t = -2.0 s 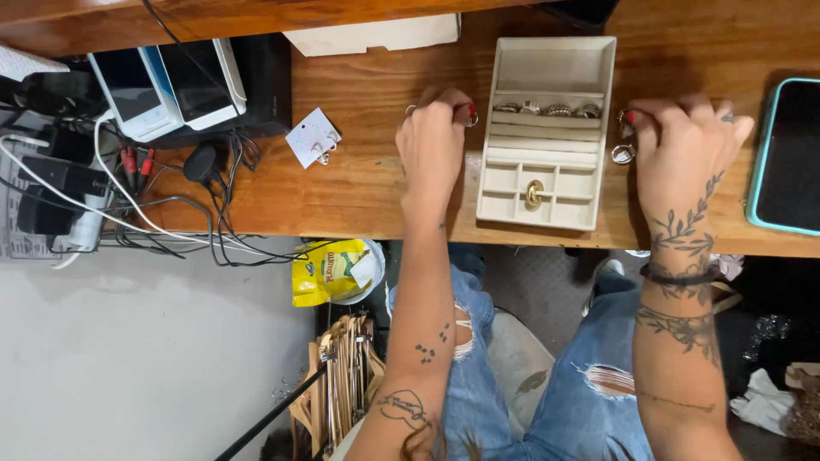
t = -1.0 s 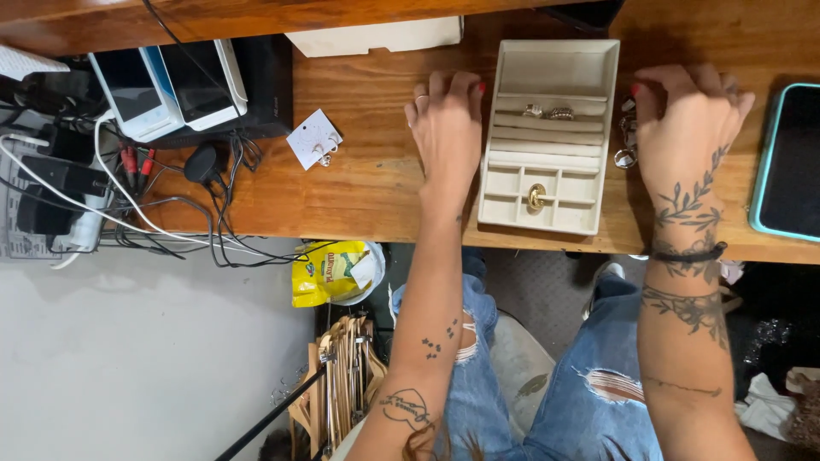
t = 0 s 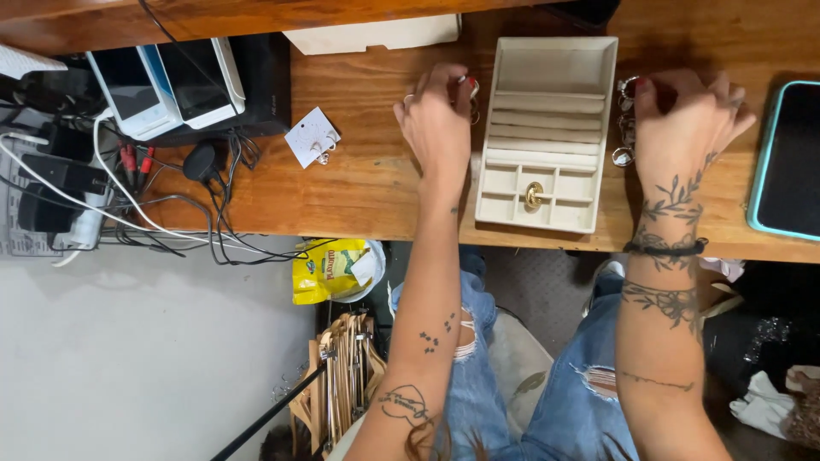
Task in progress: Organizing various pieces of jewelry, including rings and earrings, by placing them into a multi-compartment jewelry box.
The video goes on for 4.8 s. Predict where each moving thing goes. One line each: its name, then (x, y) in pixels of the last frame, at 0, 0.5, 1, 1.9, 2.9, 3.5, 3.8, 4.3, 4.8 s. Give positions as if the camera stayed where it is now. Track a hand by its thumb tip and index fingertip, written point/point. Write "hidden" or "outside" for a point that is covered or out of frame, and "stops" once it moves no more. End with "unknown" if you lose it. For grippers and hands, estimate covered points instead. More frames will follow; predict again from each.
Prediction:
silver ring with stone: (465, 85) hidden hidden (468, 97) (527, 119) (520, 126) stops
dark patterned band ring: (629, 87) hidden hidden (613, 94) (602, 101) (539, 125) (531, 128) (541, 123) (541, 123)
left hand: (463, 87)/(461, 73) (525, 85)/(504, 51) (550, 119)/(510, 73) (470, 106)/(461, 90) (525, 127)/(523, 115) (508, 128)/(512, 122) (503, 131)/(512, 120) (441, 120)/(428, 96) (476, 107)/(473, 97)
right hand: (645, 84)/(659, 74) (598, 96)/(622, 55) (573, 126)/(603, 82) (606, 102)/(619, 80) (600, 104)/(605, 93) (549, 128)/(547, 116) (538, 133)/(532, 117) (667, 82)/(670, 55) (611, 106)/(621, 92)

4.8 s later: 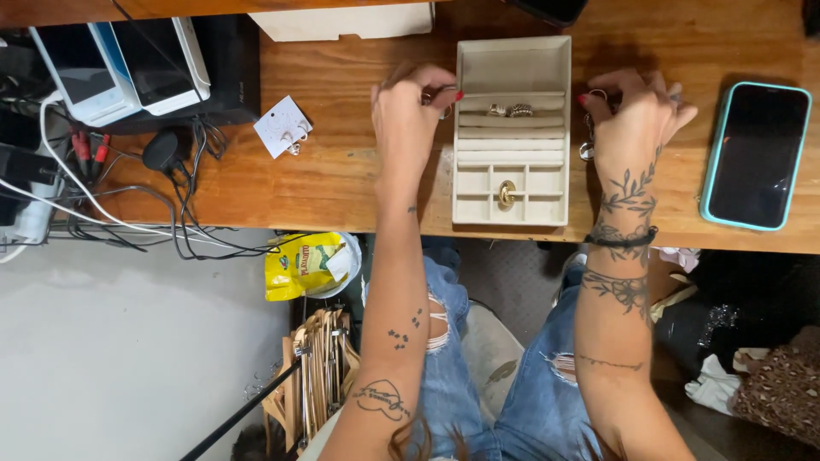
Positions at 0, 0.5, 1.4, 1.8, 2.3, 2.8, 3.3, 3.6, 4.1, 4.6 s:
wide silver ring: (450, 92) (479, 113) (475, 107) stops
chunky silver ring: (596, 97) (544, 111) stops
thin ring with white tag: (390, 110) (390, 110) (391, 111) (396, 103) (483, 107) (488, 110) (484, 124) stops
thin ring with small gem: hidden hidden (616, 108) (616, 108) (616, 108) (615, 102) (619, 106) (616, 105) (616, 113) (547, 126)
left hand: (455, 94)/(452, 83) (473, 115)/(477, 107) (389, 115)/(389, 101) (391, 103)/(387, 99) (477, 108)/(476, 102) (481, 112)/(480, 108) (480, 131)/(482, 123) (476, 123)/(479, 121) (438, 87)/(438, 81) (411, 81)/(406, 80)
right hand: (585, 97)/(596, 83) (545, 111)/(546, 94) (654, 59)/(651, 49) (644, 103)/(642, 86) (581, 133)/(598, 111) (608, 122)/(612, 112) (618, 130)/(612, 112) (629, 118)/(631, 102) (615, 115)/(612, 91) (562, 129)/(545, 114)

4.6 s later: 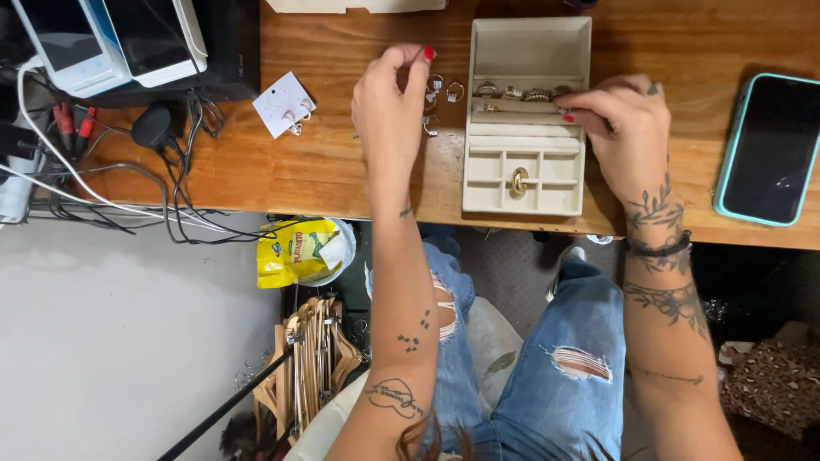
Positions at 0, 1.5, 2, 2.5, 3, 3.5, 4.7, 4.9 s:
thin gold ring: hidden (428, 116) (492, 97) (530, 110) stops
thin ring with clear stone: hidden (644, 95) (571, 107) (547, 107) (548, 108) stops
small tagged silver ring: (432, 125) (432, 125) hidden hidden hidden hidden (450, 122) (454, 120)
left hand: (425, 57)/(418, 57) (418, 123)/(421, 110) (486, 89)/(492, 75) (523, 114)/(533, 104) (516, 111)/(530, 106) (512, 111)/(523, 112) (450, 128)/(441, 113) (449, 126)/(447, 121)
right hand: (579, 115)/(563, 99) (650, 109)/(653, 87) (580, 112)/(575, 103) (569, 100)/(560, 97) (570, 105)/(559, 100) (564, 112)/(561, 102) (609, 149)/(638, 140) (616, 150)/(634, 140)

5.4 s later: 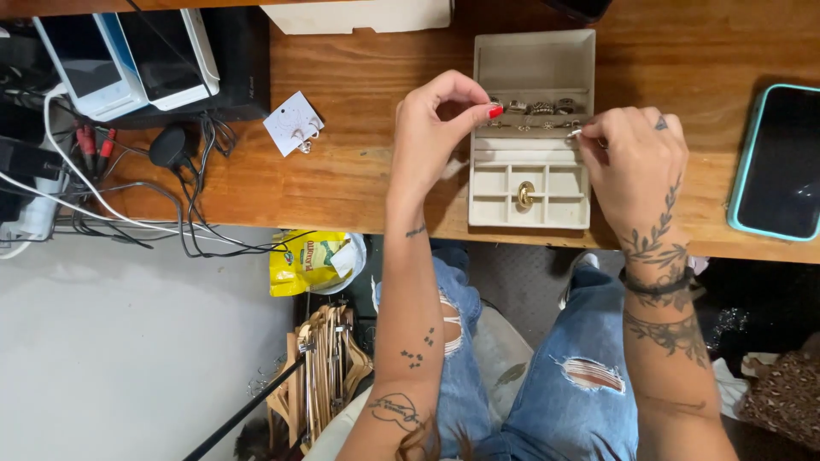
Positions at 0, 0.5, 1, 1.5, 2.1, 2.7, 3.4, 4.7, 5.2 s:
small tagged silver ring: (495, 106) (499, 102) (517, 104) (544, 116) (525, 130) stops
slim tagged ring: hidden hidden hidden hidden hidden (428, 112) (503, 128) stops
slim silver ring: (605, 133) (605, 133) (605, 133) (605, 133) (605, 133) (605, 133) (601, 134) (582, 123) (553, 147)
left hand: (494, 113)/(488, 108) (499, 108)/(491, 105) (517, 112)/(507, 105) (540, 129)/(537, 119) (454, 75)/(457, 60) (431, 117)/(419, 105) (501, 133)/(499, 126) (445, 114)/(438, 75) (441, 115)/(436, 96)
right hand: (584, 129)/(592, 133) (576, 132)/(583, 142) (569, 133)/(575, 134) (545, 120)/(548, 108) (537, 136)/(537, 124) (638, 99)/(646, 84) (605, 131)/(609, 112) (592, 127)/(588, 114) (558, 147)/(557, 142)

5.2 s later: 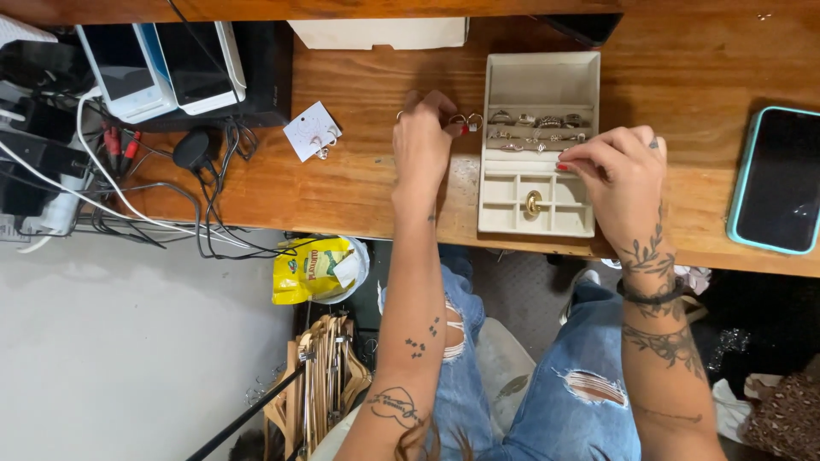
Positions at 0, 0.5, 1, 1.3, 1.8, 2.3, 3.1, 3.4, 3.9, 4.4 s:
thin tagged gold ring: (457, 124) (454, 126) (515, 127) (544, 158) stops
slim metal ring: (615, 153) (615, 153) (615, 153) (615, 153) (615, 153) (600, 154) (521, 156) stops
gold ring with white tag: (474, 123) (474, 123) (474, 123) (474, 123) (474, 123) (474, 123) (474, 123) (473, 124) (469, 122) (505, 157)
left hand: (453, 131)/(449, 113) (453, 131)/(447, 115) (510, 132)/(512, 124) (542, 161)/(539, 155) (537, 160)/(534, 157) (483, 99)/(478, 97) (454, 127)/(456, 108) (454, 135)/(468, 109) (464, 123)/(463, 119) (502, 159)/(498, 154)
right hand: (565, 163)/(565, 158) (575, 161)/(565, 159) (588, 154)/(593, 128) (608, 149)/(618, 127) (645, 132)/(643, 122) (597, 149)/(603, 146) (538, 155)/(535, 159) (534, 148)/(535, 158) (513, 150)/(535, 141) (720, 134)/(726, 136)

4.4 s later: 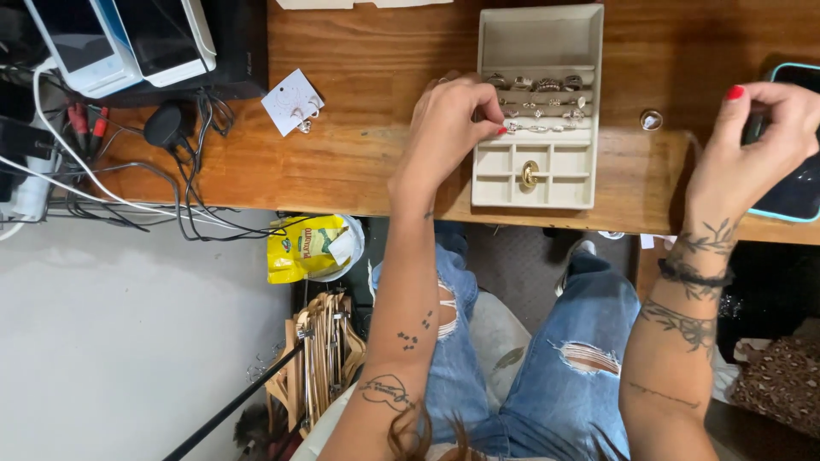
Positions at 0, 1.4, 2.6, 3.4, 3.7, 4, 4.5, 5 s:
large tagged ring: (651, 120) (541, 105) (545, 112) hidden hidden hidden hidden hidden
left hand: (497, 129)/(492, 124) (488, 109)/(490, 99) (481, 96)/(477, 91) (503, 135)/(507, 97) (523, 131)/(536, 87) (523, 137)/(536, 86) (540, 122)/(533, 65) (541, 138)/(542, 84)
right hand: (736, 93)/(743, 95) (558, 101)/(554, 88) (592, 85)/(591, 44) (519, 141)/(524, 98) (524, 137)/(541, 84) (530, 143)/(547, 86) (541, 167)/(581, 88) (565, 164)/(591, 92)

